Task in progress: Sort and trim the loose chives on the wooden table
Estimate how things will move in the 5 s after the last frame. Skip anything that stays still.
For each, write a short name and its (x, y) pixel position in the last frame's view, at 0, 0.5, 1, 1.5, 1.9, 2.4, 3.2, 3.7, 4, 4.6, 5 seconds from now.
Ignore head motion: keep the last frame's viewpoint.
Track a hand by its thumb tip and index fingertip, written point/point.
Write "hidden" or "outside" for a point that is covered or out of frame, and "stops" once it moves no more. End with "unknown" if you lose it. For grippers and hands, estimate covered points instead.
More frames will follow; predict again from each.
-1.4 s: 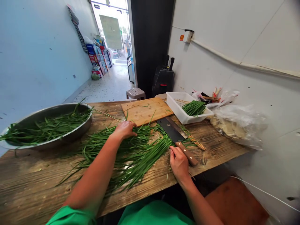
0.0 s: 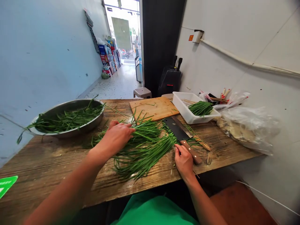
loose green chives: (127, 135) (120, 136) stops
left hand: (132, 136)/(136, 134) (150, 139)/(149, 139) (153, 137)/(152, 137) (158, 128)/(159, 127) (160, 128)/(162, 128) (161, 129)/(163, 129) (161, 129)/(162, 130) (166, 136)/(169, 136) (154, 129)/(156, 130) (153, 133)/(154, 134) (159, 129)/(160, 127)

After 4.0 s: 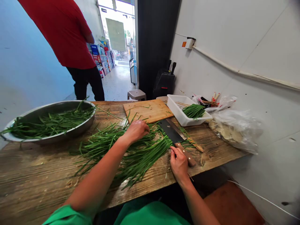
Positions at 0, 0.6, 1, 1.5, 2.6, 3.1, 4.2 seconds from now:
left hand: (149, 132)/(151, 133) (148, 137)/(148, 138) (154, 132)/(155, 130) (157, 132)/(158, 131) (156, 130)/(157, 130) (157, 131)/(157, 131) (152, 128)/(153, 129)

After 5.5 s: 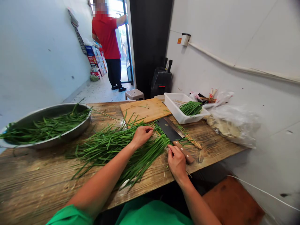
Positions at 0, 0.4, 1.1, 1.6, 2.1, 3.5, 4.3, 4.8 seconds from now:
left hand: (152, 132)/(154, 131) (153, 131)/(155, 131) (159, 138)/(161, 140) (146, 133)/(146, 131) (150, 129)/(152, 127) (153, 131)/(154, 133) (153, 132)/(155, 132) unknown

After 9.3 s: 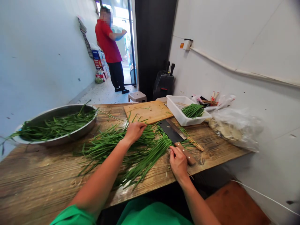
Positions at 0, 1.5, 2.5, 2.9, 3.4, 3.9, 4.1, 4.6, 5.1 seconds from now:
left hand: (148, 129)/(149, 128) (157, 132)/(158, 133) (149, 128)/(150, 128) (149, 132)/(150, 133) (157, 131)/(158, 131) stops

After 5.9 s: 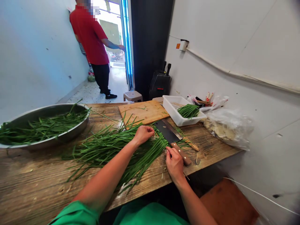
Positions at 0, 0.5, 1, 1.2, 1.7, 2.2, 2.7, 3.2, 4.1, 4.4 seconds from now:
left hand: (153, 133)/(154, 134) (154, 134)/(155, 134) (149, 133)/(150, 132) (147, 136)/(147, 136) (154, 133)/(154, 134) (154, 132)/(154, 134) (154, 133)/(155, 134) (144, 131)/(146, 131) (147, 139)/(147, 138) (154, 134)/(153, 134)

